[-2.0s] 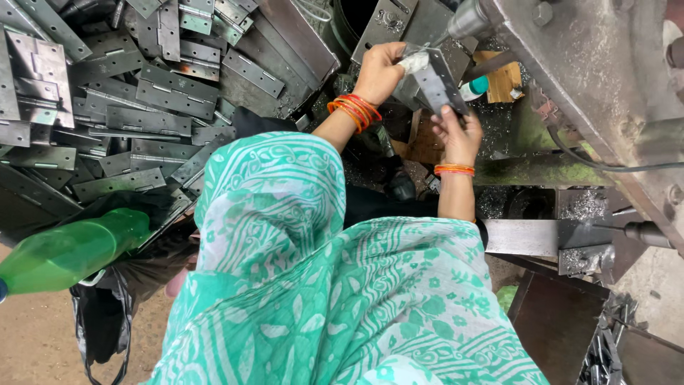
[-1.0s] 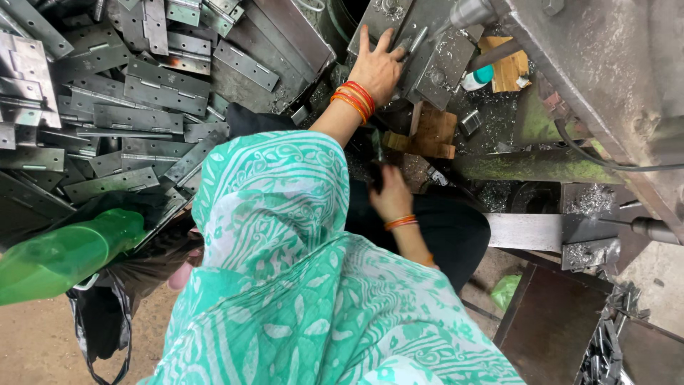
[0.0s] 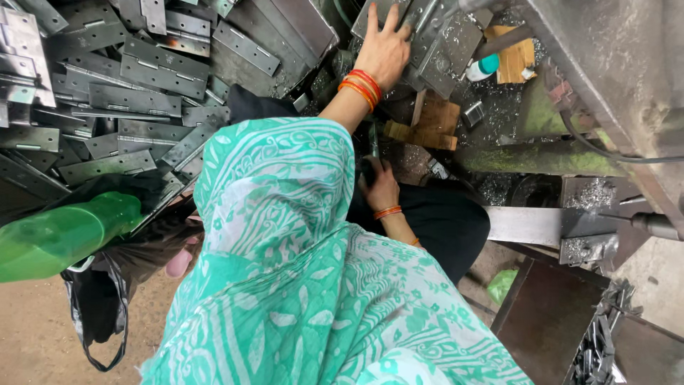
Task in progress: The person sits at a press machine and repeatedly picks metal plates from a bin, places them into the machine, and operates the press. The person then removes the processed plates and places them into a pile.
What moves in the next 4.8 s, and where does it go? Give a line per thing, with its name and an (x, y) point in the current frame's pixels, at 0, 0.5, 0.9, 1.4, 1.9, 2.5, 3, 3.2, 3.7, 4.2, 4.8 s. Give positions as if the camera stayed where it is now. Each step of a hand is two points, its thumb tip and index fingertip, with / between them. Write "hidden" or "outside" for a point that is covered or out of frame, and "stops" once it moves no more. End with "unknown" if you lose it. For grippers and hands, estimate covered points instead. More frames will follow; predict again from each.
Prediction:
steel hinge plate: (425, 18) (428, 14) (433, 7) (433, 2) outside stops
steel hinge plate: hidden hidden hidden hidden hidden hidden (183, 33) (193, 61) (435, 57) (402, 56) (412, 35)
metal lever with black knob: (370, 169) (377, 167) (373, 167) (375, 170) (374, 154) (377, 141) (382, 144) (383, 148) (383, 147) (389, 149) (367, 169)
left hand: (396, 55)/(397, 46) (407, 51)/(403, 46) (407, 53)/(403, 44) (412, 38)/(406, 30) (372, 52)/(376, 29) (194, 90)/(197, 70) (185, 58)/(189, 57) (197, 78)/(213, 66) (405, 73)/(419, 69) (377, 97)/(393, 78) (382, 70)/(396, 61)
right hand: (359, 179)/(366, 161) (368, 178)/(378, 155) (366, 174)/(372, 153) (365, 176)/(375, 154) (370, 164)/(379, 140) (369, 146)/(375, 128) (373, 153)/(378, 137) (373, 154)/(378, 138) (375, 155)/(383, 137) (379, 158)/(388, 140) (357, 179)/(367, 156)

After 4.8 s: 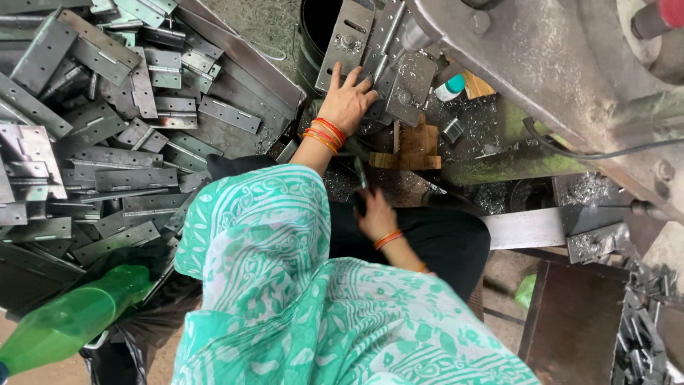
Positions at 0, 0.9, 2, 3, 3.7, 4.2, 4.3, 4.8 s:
steel hinge plate: (381, 71) (383, 56) (392, 38) (382, 38) (376, 60) (409, 85) (411, 83) (374, 75)
metal lever with black knob: (362, 198) (357, 197) (364, 181) (367, 174) (369, 170) (387, 189) stops
left hand: (359, 106)/(371, 96) (368, 86)/(364, 79) (374, 80)/(370, 73) (369, 81)/(364, 75) (372, 103)/(372, 93) (386, 75)/(385, 63) (377, 75)/(374, 57) (367, 121)/(359, 95)
right hand: (354, 209)/(361, 186) (350, 202)/(354, 183) (360, 191)/(365, 170) (365, 183)/(368, 164) (363, 176)/(369, 157) (426, 112)/(431, 104) (429, 106)/(435, 105) (373, 137)/(378, 110)

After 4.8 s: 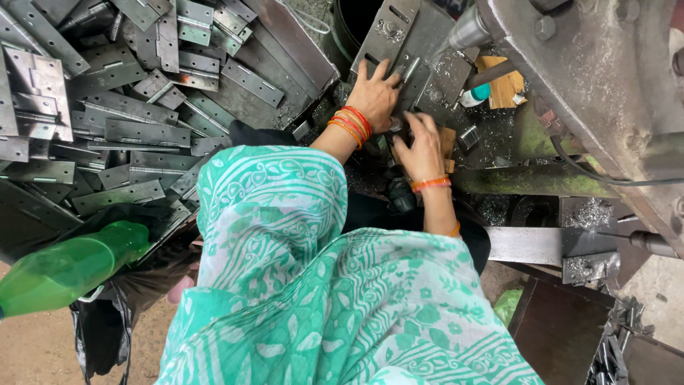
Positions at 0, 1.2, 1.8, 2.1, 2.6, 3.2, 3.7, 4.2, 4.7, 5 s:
steel hinge plate: (409, 77) (427, 55) (418, 57) (420, 58) (427, 49) (432, 44) (441, 28) (424, 33) stops
metal lever with black knob: (400, 191) (380, 194) (370, 197) (368, 195) (371, 199) (389, 186) (378, 190) (375, 175) stops
left hand: (392, 122)/(388, 94) (402, 91)/(399, 83) (393, 98)/(391, 90) (398, 100)/(394, 90) (404, 93)/(400, 86) (412, 87)/(404, 78) (413, 78)/(414, 66) (211, 114)/(213, 91) (208, 154)/(208, 136) (204, 166)/(205, 142)
right hand: (396, 139)/(407, 113) (372, 199)/(379, 183) (365, 201)/(372, 179) (365, 203)/(372, 183) (366, 203)/(375, 182) (385, 193)/(393, 175) (369, 197)/(376, 180) (367, 180)/(373, 163) stops

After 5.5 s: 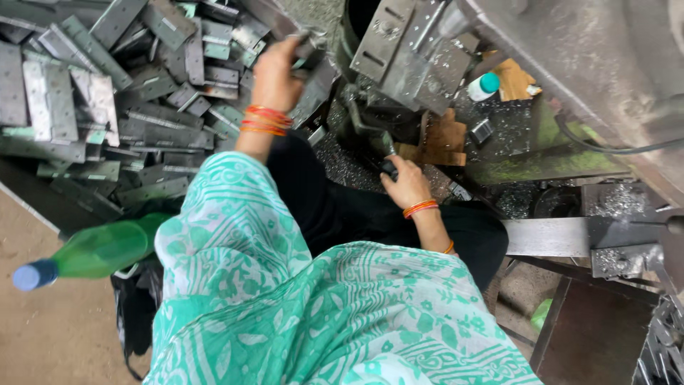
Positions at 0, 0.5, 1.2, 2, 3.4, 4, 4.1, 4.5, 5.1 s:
steel hinge plate: (308, 52) (415, 65) (428, 57) (433, 43) (437, 34) (446, 21) (439, 31) (416, 73) (426, 79)
metal lever with black knob: (389, 168) (396, 169) (384, 185) (381, 184) (395, 169) (394, 173) (399, 167) (398, 163) (408, 159)
left hand: (297, 72)/(305, 36) (400, 82)/(405, 62) (405, 90)/(403, 84) (413, 78)/(410, 69) (421, 58)/(415, 54) (423, 57)/(419, 51) (418, 65)/(414, 60) (398, 114)/(394, 107) (406, 104)/(412, 92)
right hand: (383, 174)/(389, 158) (389, 180)/(397, 160) (377, 192)/(383, 172) (376, 189)/(383, 170) (391, 181)/(401, 160) (388, 188)/(396, 166) (394, 176)/(401, 158) (391, 172)/(398, 157) (406, 159)/(413, 144)

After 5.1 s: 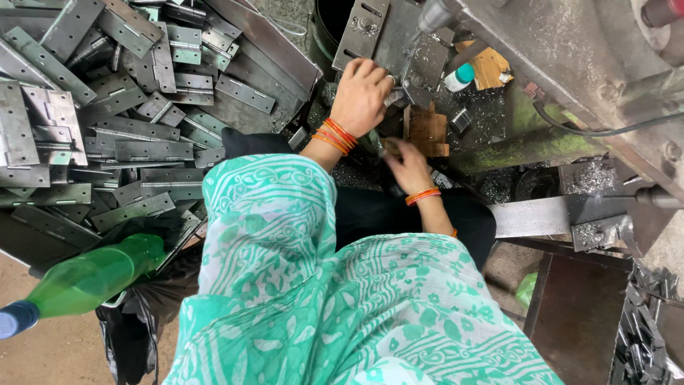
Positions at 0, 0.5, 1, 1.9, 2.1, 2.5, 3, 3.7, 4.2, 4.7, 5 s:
steel hinge plate: (398, 71) (433, 71) (392, 62) (397, 52) (399, 50) (398, 50) (401, 47) stops
metal lever with black knob: (388, 153) (397, 179) (397, 179) (380, 169) (378, 173) (372, 177) (377, 173) (380, 168) (378, 172) (375, 178) (378, 171)
left hand: (380, 97)/(385, 85) (400, 67)/(399, 47) (376, 107)/(376, 82) (376, 94)/(378, 80) (377, 98)/(378, 83) (375, 100)/(378, 77) (380, 99)/(382, 81) (382, 98)/(382, 80) (384, 96)/(382, 77) stops
right hand: (385, 153)/(391, 136) (450, 96)/(455, 98) (386, 121)/(392, 93) (375, 181)/(382, 157) (372, 186)/(379, 163) (368, 189)/(372, 168) (373, 184)/(379, 164) (378, 181)/(383, 160) (376, 183)/(380, 160) (369, 184)/(374, 167) (375, 182)/(379, 162)

